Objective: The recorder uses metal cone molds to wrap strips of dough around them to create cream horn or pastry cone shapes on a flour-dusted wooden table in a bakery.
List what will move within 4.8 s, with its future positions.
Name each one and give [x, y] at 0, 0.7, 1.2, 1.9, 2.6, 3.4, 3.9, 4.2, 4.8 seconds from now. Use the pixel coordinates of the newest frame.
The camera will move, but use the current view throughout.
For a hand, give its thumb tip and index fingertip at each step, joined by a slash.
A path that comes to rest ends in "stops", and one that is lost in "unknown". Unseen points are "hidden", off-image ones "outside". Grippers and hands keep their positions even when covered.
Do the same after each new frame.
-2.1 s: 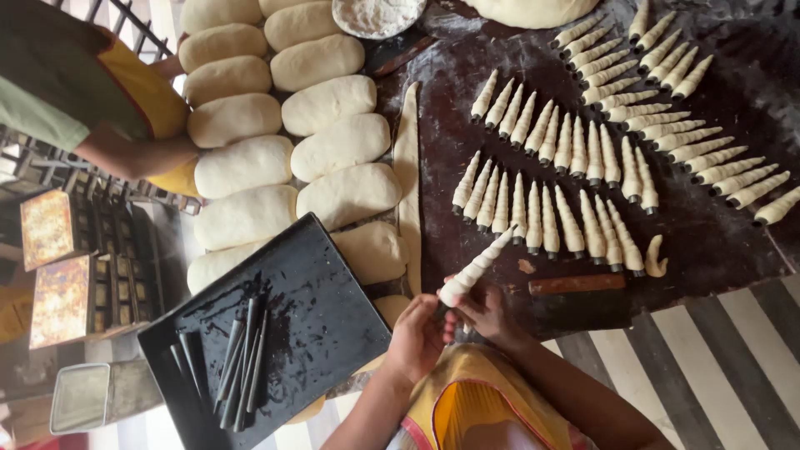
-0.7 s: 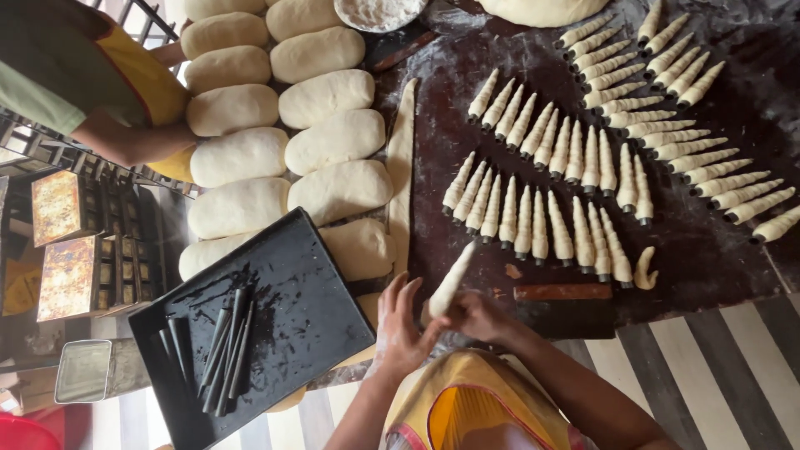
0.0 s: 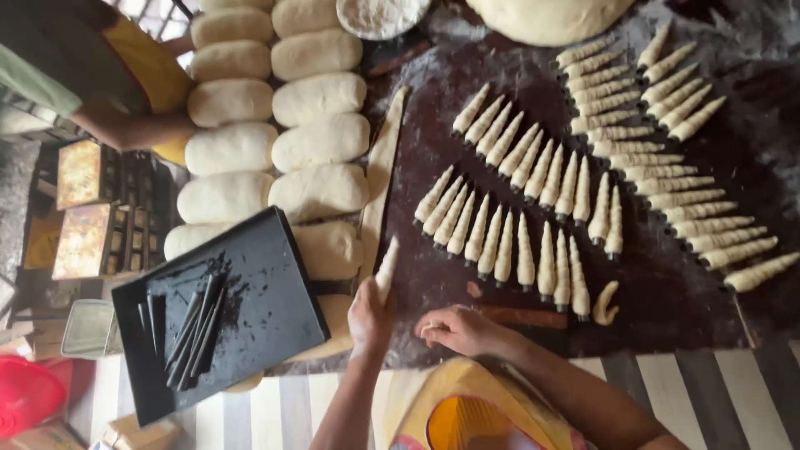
dough-wrapped cone mold: [386, 269] [434, 252] [465, 120] [459, 113] stops
metal cone mold: hidden hidden hidden hidden hidden hidden hidden [139, 279] [337, 325]
long dough strip: [380, 179] [380, 179] [380, 179] [392, 217] [367, 296] [384, 334] [383, 334] [387, 334] [387, 328]
left hand: [391, 290]/[377, 283] [435, 275]/[423, 259] [461, 139]/[453, 128] [412, 157]/[408, 150] [340, 307]/[331, 296] [279, 328]/[272, 310] [215, 287]/[209, 280] [150, 287]/[138, 289] [324, 355]/[333, 342]
right hand: [426, 337]/[419, 333] [435, 289]/[430, 284] [480, 262]/[481, 255] [482, 267]/[475, 259] [375, 335]/[371, 327] [395, 313]/[385, 314] [389, 319]/[386, 315] [398, 314]/[391, 312] [396, 313]/[392, 310]

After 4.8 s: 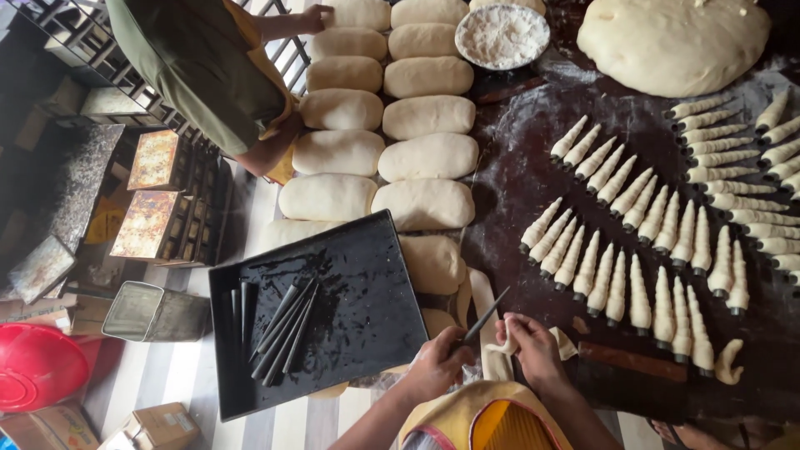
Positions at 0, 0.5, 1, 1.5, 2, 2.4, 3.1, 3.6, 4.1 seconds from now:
metal cone mold: [479, 323] [491, 342] [485, 346] [492, 333] [500, 341] [488, 333] [489, 333] [491, 332] [502, 325]
left hand: [467, 352]/[470, 341] [474, 363]/[474, 349] [471, 361]/[473, 350] [469, 352]/[471, 339] [478, 354]/[490, 360] [476, 349]/[476, 332] [472, 351]/[473, 336] [475, 350]/[477, 331] [469, 346]/[482, 336]

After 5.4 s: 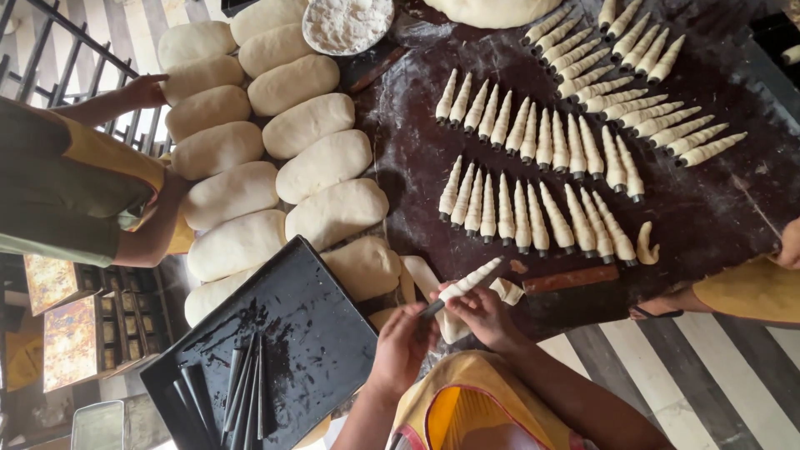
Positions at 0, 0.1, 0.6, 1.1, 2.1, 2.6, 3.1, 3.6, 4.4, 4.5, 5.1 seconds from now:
metal cone mold: [460, 288] [459, 287] [466, 284] [472, 290] [464, 284] [463, 285] [456, 281] [448, 281] [442, 275] [451, 266] [459, 179]
long dough strip: [444, 312] [443, 311] [444, 311] [431, 283] [425, 283] [423, 285] [424, 282] [423, 280] [421, 268] [422, 263] [465, 315]
left hand: [411, 310]/[424, 309] [406, 311]/[413, 315] [416, 315]/[419, 315] [419, 313]/[420, 311] [423, 319]/[420, 316] [417, 316]/[422, 314] [427, 320]/[417, 317] [433, 324]/[410, 306] [437, 295]/[427, 282] [446, 291]/[435, 273] [469, 219]/[459, 215]
right hand: [451, 302]/[443, 289] [450, 305]/[442, 289] [450, 308]/[442, 290] [447, 312]/[440, 292] [442, 316]/[437, 302] [445, 314]/[438, 296] [439, 315]/[436, 303] [440, 324]/[439, 316] [442, 311]/[430, 302] [449, 298]/[437, 293] [491, 249]/[480, 228]

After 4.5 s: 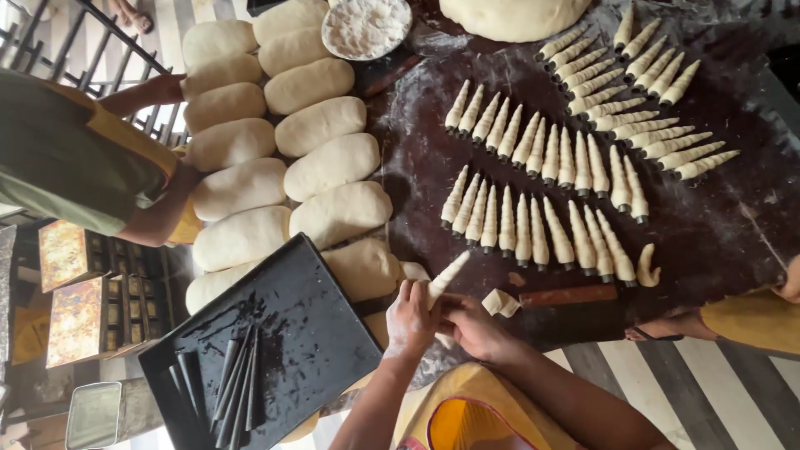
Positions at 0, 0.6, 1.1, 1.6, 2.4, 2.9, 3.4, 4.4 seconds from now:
metal cone mold: [444, 278] [459, 192] [455, 181] stops
long dough strip: [416, 273] [456, 326] [456, 326] [443, 306] [459, 322] [447, 320] [449, 330] [460, 349]
left hand: [437, 302]/[427, 283] [467, 232]/[457, 227] [457, 227]/[444, 208] [464, 343]/[463, 336] [435, 295]/[446, 291] [436, 310]/[422, 279] [442, 309]/[438, 300] [440, 319]/[437, 315]
right hand: [440, 309]/[429, 303] [485, 263]/[476, 242] [521, 259]/[513, 257] [416, 269]/[413, 245] [468, 322]/[450, 310] [445, 328]/[441, 332] [451, 324]/[445, 325] [460, 314]/[451, 313]

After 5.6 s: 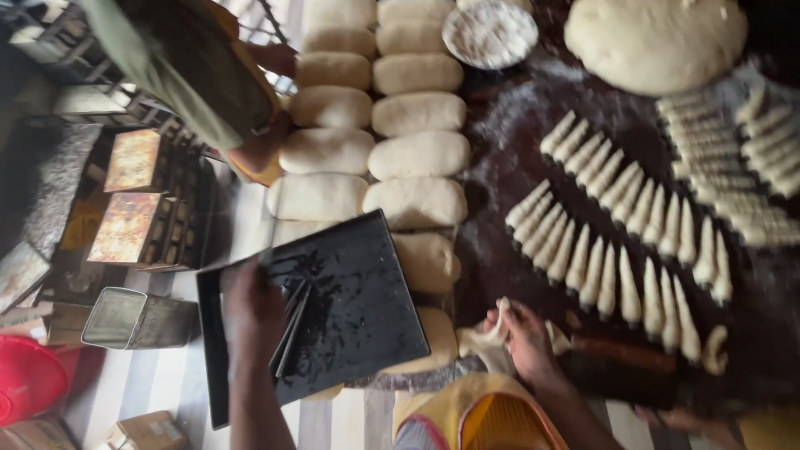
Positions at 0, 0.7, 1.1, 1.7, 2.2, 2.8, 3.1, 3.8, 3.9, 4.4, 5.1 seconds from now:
metal cone mold: [268, 250] [489, 323] [493, 339] [498, 332] [488, 334] [502, 316] [517, 309] [558, 322] [549, 329] [573, 316] [578, 315]
long dough strip: [490, 337] [501, 345] [498, 340] [503, 350] [500, 346] [498, 345] [508, 346] [525, 343] [543, 343] [555, 351] [556, 346]
left hand: [279, 281]/[269, 263] [475, 342]/[480, 322] [478, 341]/[491, 349] [477, 350]/[485, 352] [470, 341]/[485, 347] [474, 341]/[479, 326] [491, 343]/[496, 323] [527, 363]/[525, 363] [529, 359]/[524, 345] [538, 354]/[531, 351] [547, 354]/[539, 347]
right hand: [507, 311]/[497, 306] [522, 318]/[514, 308] [526, 309]/[522, 290] [525, 315]/[521, 292] [516, 314]/[512, 291] [516, 312]/[503, 302] [529, 310]/[514, 295] [564, 334]/[541, 319] [563, 333]/[538, 317] [570, 337]/[542, 317] [569, 339]/[543, 316]

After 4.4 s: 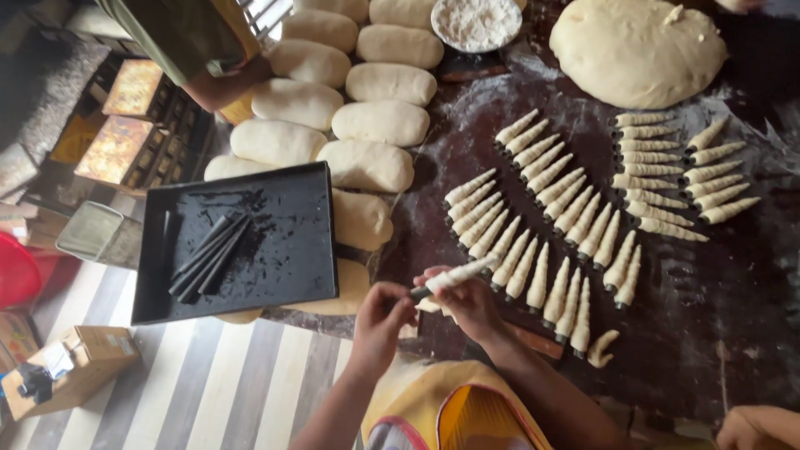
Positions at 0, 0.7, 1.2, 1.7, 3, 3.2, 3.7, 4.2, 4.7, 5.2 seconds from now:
metal cone mold: [451, 278] [456, 277] [457, 269] [458, 270] [444, 270] [443, 265] [440, 272] [433, 292] [418, 245] [463, 217]
long dough strip: [428, 305] [431, 301] [430, 299] [430, 304] [429, 317] [431, 317] [431, 321] stops
left hand: [408, 301]/[404, 298] [416, 303]/[412, 297] [415, 298]/[412, 294] [417, 303]/[412, 298] [407, 302]/[404, 304] [412, 303]/[408, 299] [413, 304]/[397, 298] [422, 309]/[412, 294] [417, 263]/[405, 247] [456, 235]/[450, 219]
right hand: [440, 293]/[429, 276] [440, 295]/[431, 275] [442, 291]/[432, 271] [438, 296]/[425, 280] [433, 300]/[420, 286] [429, 298]/[421, 286] [424, 308]/[420, 303] [422, 325]/[416, 320] [416, 279]/[405, 273] [447, 258]/[440, 256]

